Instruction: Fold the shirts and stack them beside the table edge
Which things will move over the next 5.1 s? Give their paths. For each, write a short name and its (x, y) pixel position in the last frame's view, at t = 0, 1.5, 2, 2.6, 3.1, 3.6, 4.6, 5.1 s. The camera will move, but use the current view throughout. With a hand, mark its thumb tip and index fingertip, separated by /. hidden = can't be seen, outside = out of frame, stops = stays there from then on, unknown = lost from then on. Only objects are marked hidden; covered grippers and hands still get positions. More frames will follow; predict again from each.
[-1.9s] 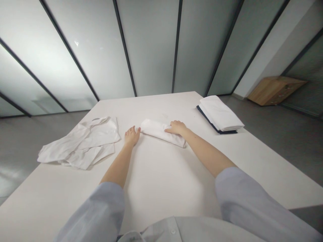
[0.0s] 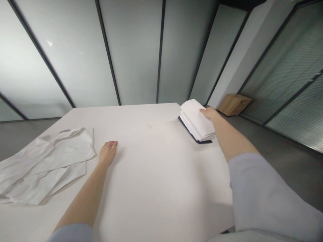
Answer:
white long-sleeved button-up shirt: (45, 161) (45, 161) (45, 161) (45, 161) (46, 161) (89, 146) (141, 133) (143, 133)
left hand: (115, 143)/(116, 144) (122, 147)/(121, 145) (122, 147)/(121, 145) (123, 150)/(122, 145) (99, 156)/(88, 146) (118, 151)/(109, 143) (139, 150)/(137, 145) (137, 150)/(134, 145)
right hand: (200, 111)/(203, 113) (157, 143)/(155, 141) (156, 144)/(155, 141) (157, 144)/(155, 141) (157, 143)/(156, 141) (157, 143)/(156, 140) (159, 141)/(158, 135) (178, 132)/(180, 127)

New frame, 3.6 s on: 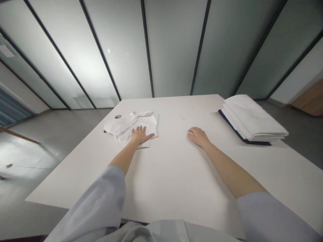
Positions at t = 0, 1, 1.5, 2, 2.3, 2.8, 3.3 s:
white long-sleeved button-up shirt: (133, 127) (174, 121) (176, 122) (176, 122) (178, 125) (178, 126) (176, 133)
left hand: (153, 134)/(146, 128) (170, 138)/(168, 133) (169, 137)/(166, 133) (168, 138)/(166, 132) (171, 136)/(169, 134) (170, 138)/(165, 131) (165, 135)/(164, 132)
right hand: (189, 134)/(187, 131) (192, 132)/(191, 126) (216, 126)/(220, 120) (205, 129)/(208, 122) (209, 127)/(210, 117) (195, 131)/(201, 126) (196, 131)/(198, 126)

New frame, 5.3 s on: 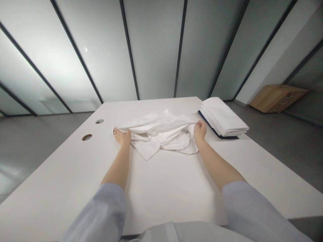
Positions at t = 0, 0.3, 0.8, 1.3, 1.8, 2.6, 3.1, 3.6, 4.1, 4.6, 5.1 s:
white long-sleeved button-up shirt: (159, 132) (157, 131) (158, 132) (157, 126) (156, 125) (156, 128) (155, 128) (158, 130) (158, 130) (158, 129) (160, 129)
left hand: (127, 130)/(116, 126) (145, 132)/(143, 124) (143, 132)/(145, 133) (132, 129)/(131, 127) (149, 138)/(148, 128) (154, 138)/(152, 127) (143, 127)/(146, 128) (145, 124)/(145, 130) (141, 132)/(142, 129) (132, 136)/(130, 135) (146, 123)/(149, 124)
right hand: (196, 124)/(195, 120) (171, 134)/(167, 125) (172, 135)/(172, 137) unknown

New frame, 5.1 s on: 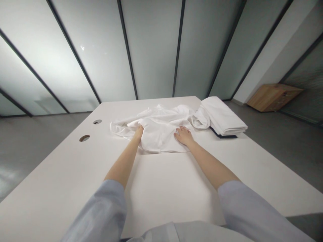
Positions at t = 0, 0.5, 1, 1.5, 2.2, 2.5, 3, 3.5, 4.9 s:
white long-sleeved button-up shirt: (159, 128) (159, 128) (157, 132) (157, 137) (156, 142) (154, 150) stops
left hand: (145, 123)/(148, 124) (138, 123)/(140, 124) (128, 123)/(128, 124) (141, 130)/(137, 129) (144, 134)/(138, 129) (143, 133)/(136, 132) (145, 134)/(140, 129) unknown
right hand: (176, 134)/(177, 130) (174, 134)/(175, 131) (172, 128)/(173, 126) (170, 143)/(171, 135) (169, 133)/(173, 127) (168, 135)/(171, 133) (170, 132)/(172, 126) (191, 120)/(190, 118) (170, 117)/(166, 120)

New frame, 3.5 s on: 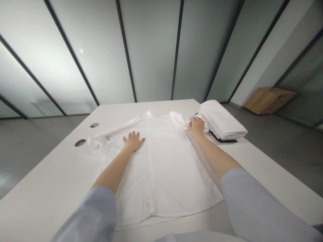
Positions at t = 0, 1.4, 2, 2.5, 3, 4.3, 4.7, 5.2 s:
white long-sleeved button-up shirt: (154, 156) (153, 157) (154, 157) (153, 158) (156, 158) (157, 163) stops
right hand: (190, 123)/(189, 121) (169, 121)/(165, 124) (185, 131)/(187, 124) (181, 133)/(180, 128) (186, 129)/(185, 126) (179, 130)/(181, 132) (176, 123)/(175, 124) (172, 125)/(175, 120)

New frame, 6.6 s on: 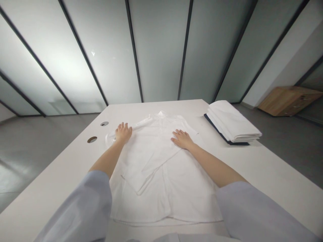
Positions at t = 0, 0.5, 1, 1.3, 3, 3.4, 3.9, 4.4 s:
left hand: (130, 128)/(127, 125) (128, 130)/(129, 130) (134, 128)/(128, 124) (124, 131)/(118, 124) (145, 123)/(146, 121) (145, 142)/(146, 133) (138, 134)/(141, 131) (138, 137)/(140, 133)

